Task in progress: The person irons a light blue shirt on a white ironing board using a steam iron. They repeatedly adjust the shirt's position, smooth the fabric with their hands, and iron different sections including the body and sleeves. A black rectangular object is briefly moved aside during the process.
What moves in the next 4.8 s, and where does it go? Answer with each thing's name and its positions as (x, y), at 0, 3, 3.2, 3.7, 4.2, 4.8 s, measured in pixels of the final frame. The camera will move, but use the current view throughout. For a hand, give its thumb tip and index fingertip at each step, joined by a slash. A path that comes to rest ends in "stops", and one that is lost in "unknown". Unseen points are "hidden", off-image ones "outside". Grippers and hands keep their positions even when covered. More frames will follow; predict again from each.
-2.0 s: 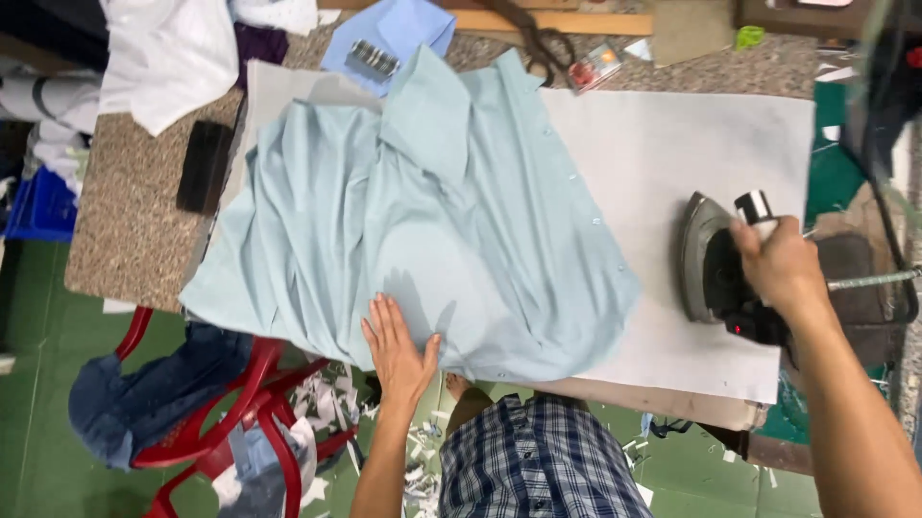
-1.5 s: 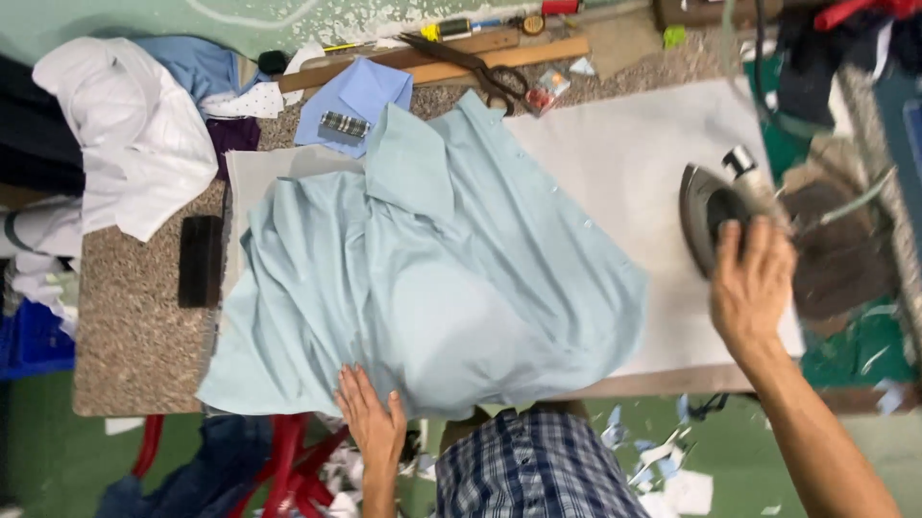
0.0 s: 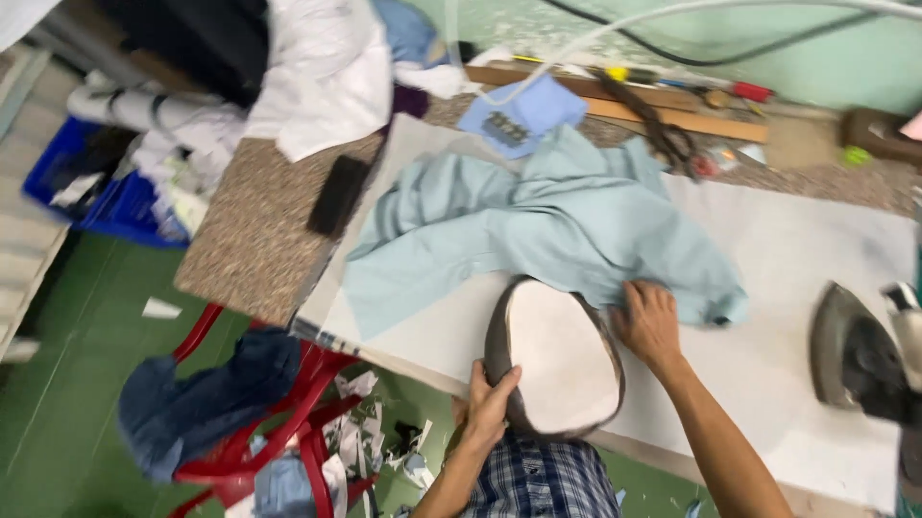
light blue shirt: (555, 230) (662, 91) (618, 174) (609, 248) (597, 269) (601, 257)
white-topped oval pressing pad: (558, 357) (256, 264) stops
left hand: (513, 370)/(496, 357) (190, 78)/(179, 62) (312, 207)/(299, 206) (330, 319)/(356, 295) (323, 367)/(349, 335) (571, 368)/(576, 345)
right hand: (615, 309)/(627, 282) outside (901, 384)/(901, 334) (780, 430)/(753, 394) (738, 481)/(716, 435) (576, 340)/(568, 322)

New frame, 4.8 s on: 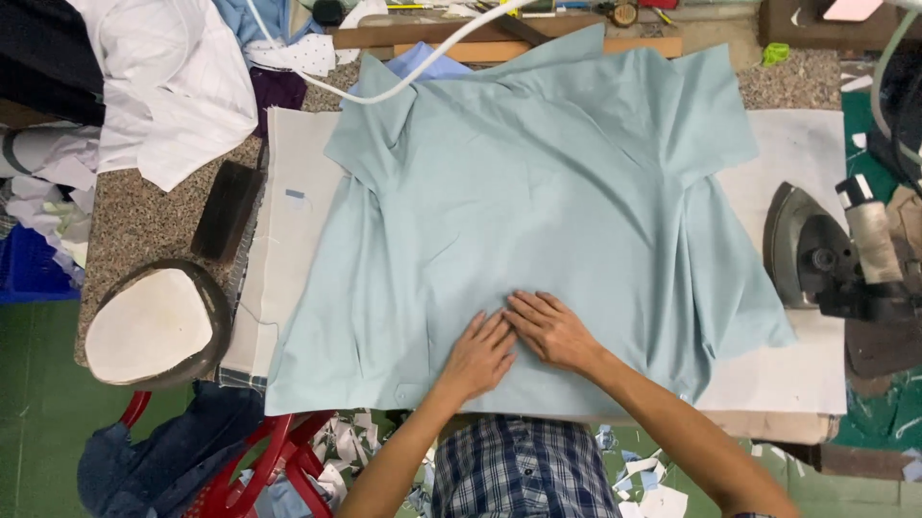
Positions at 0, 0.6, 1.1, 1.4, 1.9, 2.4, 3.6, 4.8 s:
light blue shirt: (526, 230) (526, 235) (521, 239) (523, 240) (508, 240) (525, 240) stops
steam iron: (824, 256) (824, 256) (827, 253) (813, 255) (628, 317) (432, 247) (519, 203) (572, 276)
left hand: (518, 355)/(519, 330) (503, 238)/(485, 203) (656, 330)/(640, 284) (669, 393)/(656, 340) (403, 308)/(366, 286) (450, 323)/(411, 292) (479, 228)/(449, 195) (466, 222)/(447, 188)
right hand: (515, 330)/(503, 312) (556, 230)/(558, 206) (875, 300)/(890, 254) (829, 224)/(849, 231) (631, 303)/(663, 282) (407, 231)/(437, 229) (496, 173)/(521, 174) (565, 243)/(591, 255)

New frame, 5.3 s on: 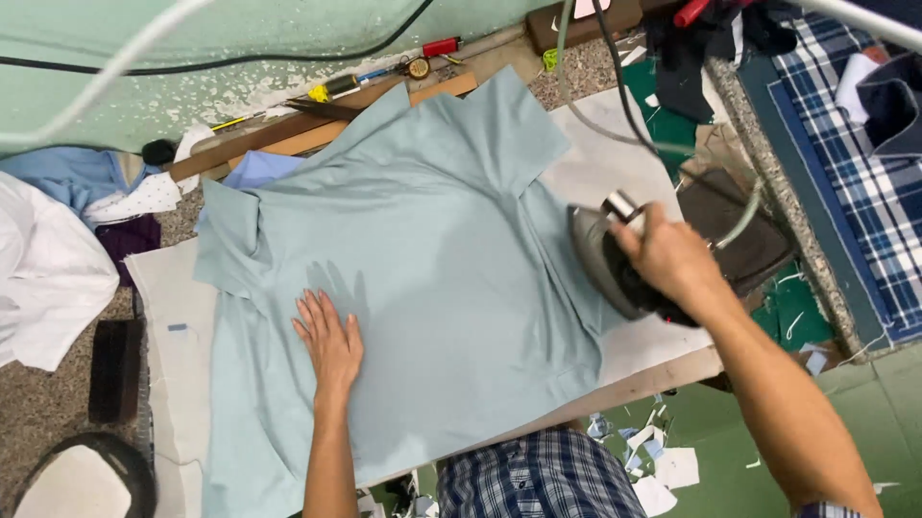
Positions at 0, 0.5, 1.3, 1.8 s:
steam iron: (622, 262) (643, 175) (645, 184) (645, 184)
left hand: (351, 318)/(322, 293) (386, 390)/(361, 375) (294, 463)/(290, 477) (301, 503)/(296, 513)
right hand: (611, 229)/(645, 230) (638, 156)/(667, 119) (583, 356)/(589, 350) (619, 402)/(621, 395)

